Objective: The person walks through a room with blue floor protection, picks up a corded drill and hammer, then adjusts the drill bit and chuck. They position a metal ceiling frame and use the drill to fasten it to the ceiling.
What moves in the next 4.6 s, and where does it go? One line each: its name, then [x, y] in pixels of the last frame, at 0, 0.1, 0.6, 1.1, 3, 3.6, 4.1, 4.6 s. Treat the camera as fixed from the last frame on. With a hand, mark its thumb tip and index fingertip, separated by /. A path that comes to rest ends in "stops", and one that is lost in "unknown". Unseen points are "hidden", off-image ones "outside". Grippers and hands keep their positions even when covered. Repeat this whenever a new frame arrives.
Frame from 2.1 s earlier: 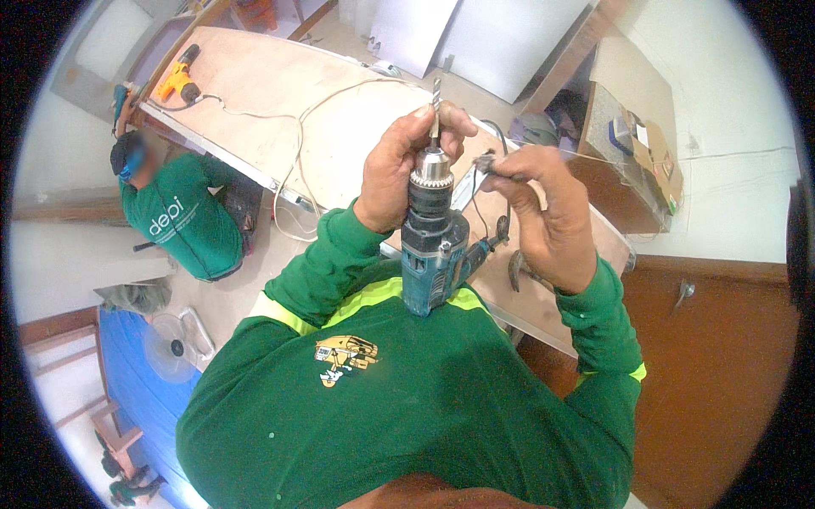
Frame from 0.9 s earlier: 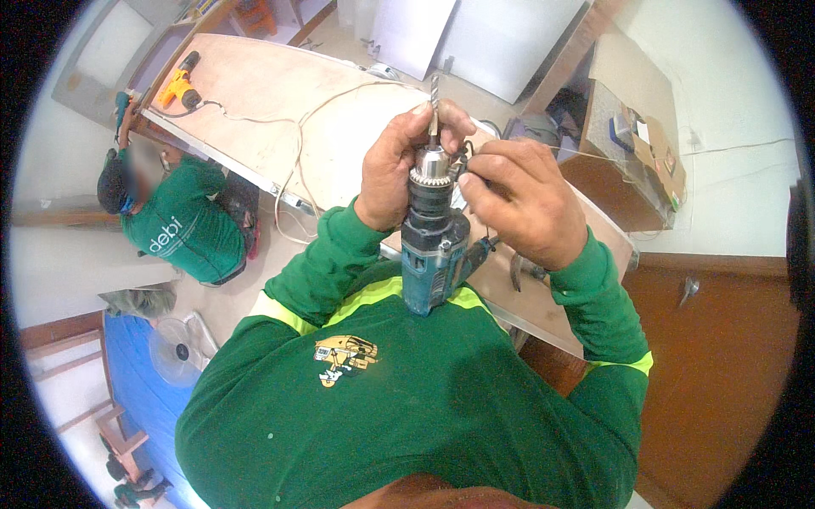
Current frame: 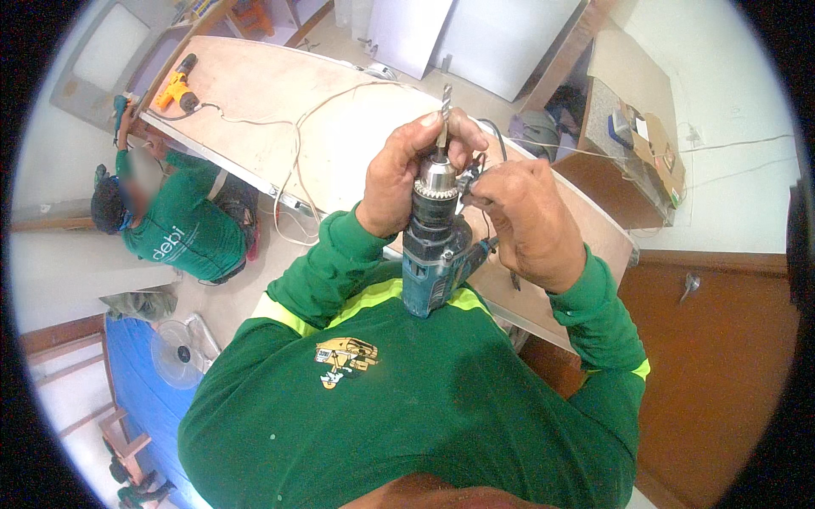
metal chuck key: [471, 179] [470, 178] [480, 201] [468, 171] [481, 196] [479, 179] [488, 198] [475, 181]
left hand: [425, 114]/[479, 144] [426, 115]/[480, 143] [419, 118]/[468, 152] [422, 109]/[474, 145] [433, 124]/[487, 158] [433, 123]/[486, 150] [436, 124]/[479, 157] [433, 121]/[484, 147]
right hand: [491, 218]/[474, 195] [488, 213]/[471, 197] [484, 180]/[476, 188] [480, 209]/[474, 190] [486, 200]/[485, 186] [485, 222]/[480, 201] [489, 191]/[486, 193] [490, 212]/[477, 195]

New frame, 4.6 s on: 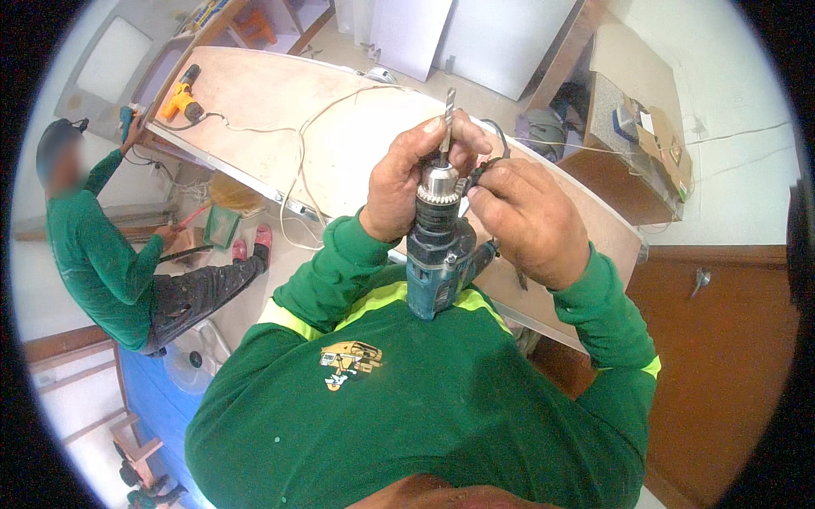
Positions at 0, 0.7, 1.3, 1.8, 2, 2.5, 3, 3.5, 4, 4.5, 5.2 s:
steel drill bit: [447, 120] [454, 127] [455, 131] [456, 130] [463, 128] [459, 127] [461, 131] [465, 136] [464, 130] [468, 149] [464, 155]
metal chuck key: [474, 181] [483, 191] [489, 187] [492, 201] [512, 193] [492, 186] [487, 190] [503, 211] [487, 192] [484, 210] [492, 224]
left hand: [427, 123]/[481, 147] [437, 125]/[491, 154] [438, 130]/[487, 165] [440, 133]/[491, 169] [443, 128]/[498, 162] [439, 124]/[491, 161] [441, 127]/[487, 168] [448, 134]/[496, 174] [443, 130]/[497, 167] [446, 150]/[497, 190] [447, 150]/[490, 206]
right hand: [490, 212]/[475, 195] [497, 225]/[490, 207] [496, 233]/[494, 216] [497, 182]/[486, 186] [515, 197]/[513, 192] [493, 233]/[493, 216] [495, 232]/[490, 210] [505, 193]/[495, 196] [497, 229]/[496, 211] [488, 235]/[495, 221] [503, 248]/[501, 233]

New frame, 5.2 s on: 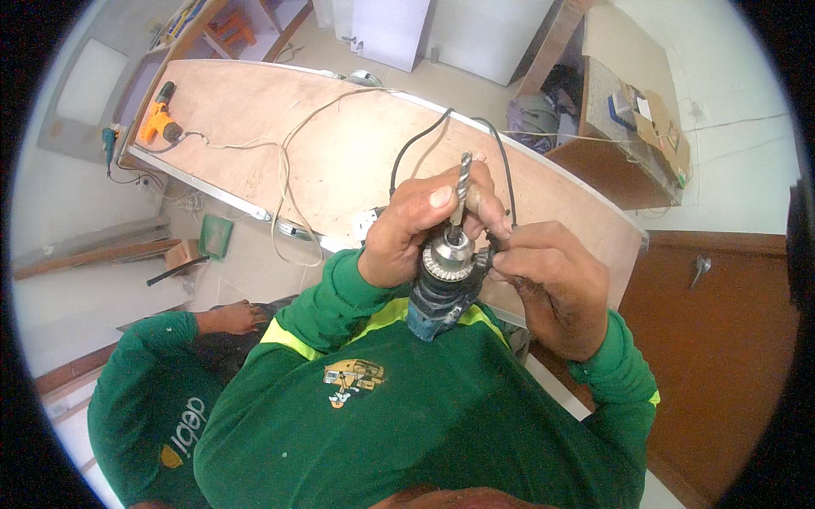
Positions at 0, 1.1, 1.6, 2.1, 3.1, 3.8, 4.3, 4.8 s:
teal corded drill: [443, 288] [443, 287] [446, 290] [445, 286] [430, 284] [419, 272] [432, 263] [469, 272]
steel drill bit: [461, 188] [451, 172] [459, 184] [458, 179] [407, 183] [404, 154] [389, 122] [416, 132]
metal chuck key: [493, 255] [491, 242] [499, 256] [492, 247] [465, 251] [545, 230] [528, 233] [528, 233]
left hand: [442, 189]/[490, 239] [424, 177]/[487, 212] [431, 194]/[490, 225] [434, 186]/[493, 217] [422, 235]/[444, 200] [457, 231]/[432, 209] [395, 141]/[418, 175] [385, 76]/[458, 106]
right hand: [504, 277]/[503, 267] [493, 271]/[490, 270] [496, 246]/[489, 241] [499, 268]/[502, 257] [475, 270]/[473, 247] [537, 234]/[543, 220] [404, 297]/[455, 211] [439, 319]/[493, 231]

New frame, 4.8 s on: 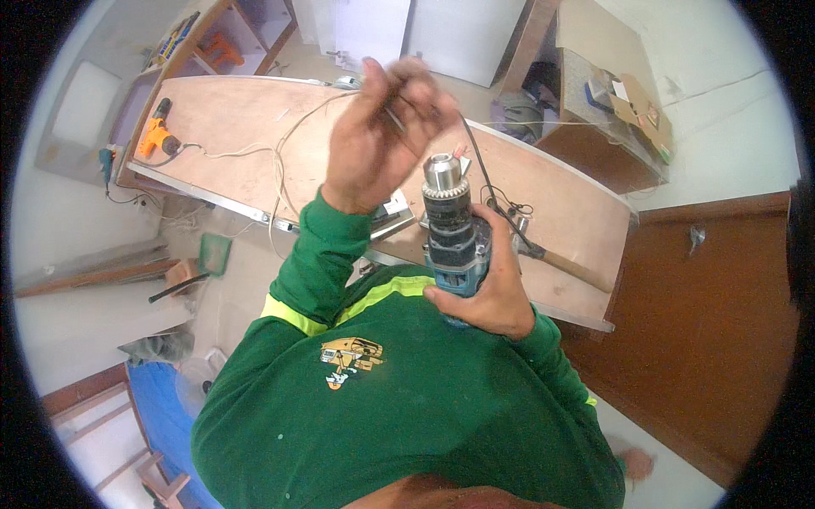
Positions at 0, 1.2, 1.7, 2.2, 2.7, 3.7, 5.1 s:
teal corded drill: [455, 244] [479, 262] [480, 263] [502, 275] [512, 288] [509, 286] [506, 278]
steel drill bit: [390, 112] [445, 197] [454, 223] [479, 253] [491, 271] [484, 269] [478, 259]
left hand: [360, 68]/[424, 87] [472, 240]/[489, 196] [486, 290]/[497, 205] [501, 314]/[497, 245] [502, 330]/[505, 259] [496, 325]/[499, 257] [489, 322]/[491, 252]
right hand: [431, 294]/[474, 204] [517, 210]/[514, 168] [499, 272]/[486, 203] [511, 305]/[518, 232] [494, 321]/[536, 255] [506, 320]/[543, 258] [484, 304]/[535, 249]

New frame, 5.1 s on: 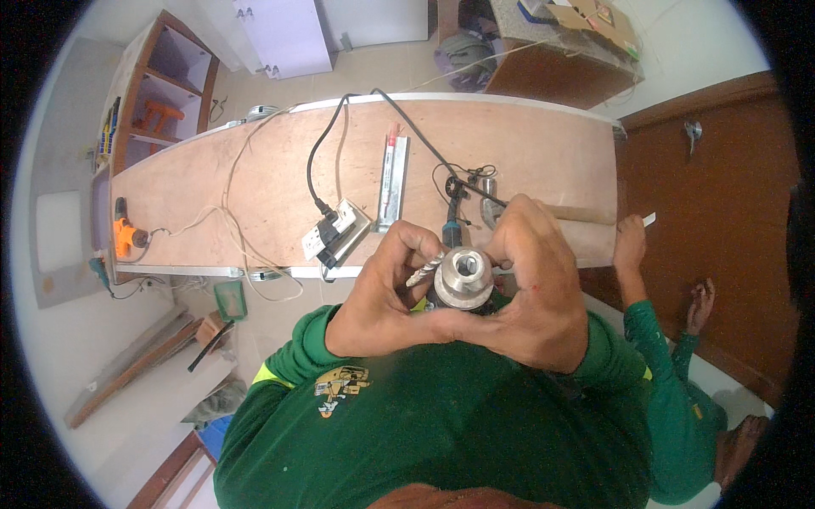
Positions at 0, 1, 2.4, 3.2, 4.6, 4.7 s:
teal corded drill: [458, 286] [471, 312] [480, 288] [486, 292] [475, 283] [474, 283]
steel drill bit: [424, 271] [421, 295] [433, 275] stops
left hand: [457, 334]/[437, 258] [447, 351]/[449, 281] [459, 334]/[452, 264] [468, 339]/[452, 264] [457, 331]/[449, 257] [455, 330]/[449, 254]
right hand: [438, 326]/[481, 248] [474, 372]/[473, 281] [477, 367]/[516, 186] [506, 354]/[517, 177] [487, 324]/[492, 194] [478, 325]/[496, 193]

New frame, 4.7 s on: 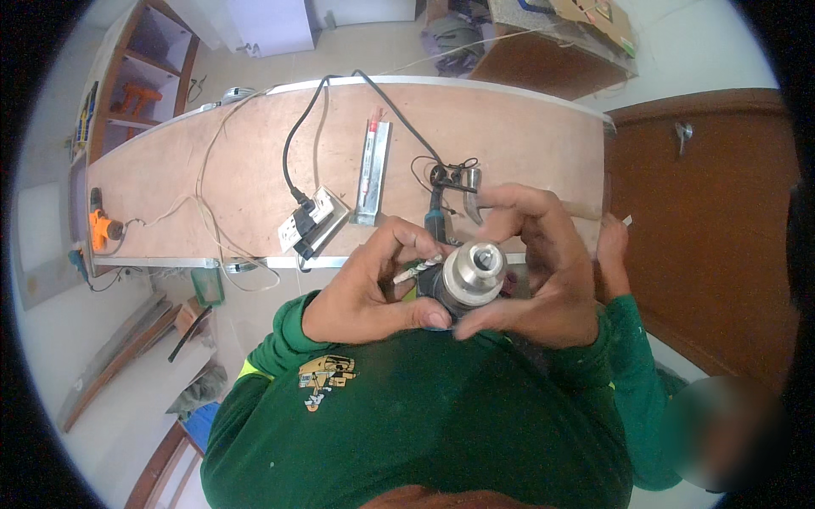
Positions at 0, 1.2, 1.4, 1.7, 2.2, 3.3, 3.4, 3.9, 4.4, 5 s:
teal corded drill: [460, 282] [480, 277] [483, 276] [496, 273] [503, 285] [508, 285] [506, 287] [506, 282] [504, 285] [500, 278]
steel drill bit: [415, 270] [477, 224] [479, 221] [495, 229] [488, 253] [465, 260] [465, 262] [463, 259] stops
left hand: [439, 329]/[433, 248] [506, 289]/[517, 248] [515, 283]/[520, 243] [526, 290]/[523, 255] [512, 312]/[519, 262] [491, 322]/[509, 267] [486, 323]/[505, 267] [485, 321]/[500, 262] [485, 323]/[495, 266] [489, 314]/[495, 258]
right hand: [465, 330]/[486, 187] [520, 259]/[553, 153] [525, 257]/[548, 161] [512, 258]/[553, 175] [514, 302]/[565, 174] [499, 326]/[568, 179] [503, 333]/[557, 190] [483, 322]/[553, 175] [506, 344]/[552, 190] [492, 325]/[550, 176]

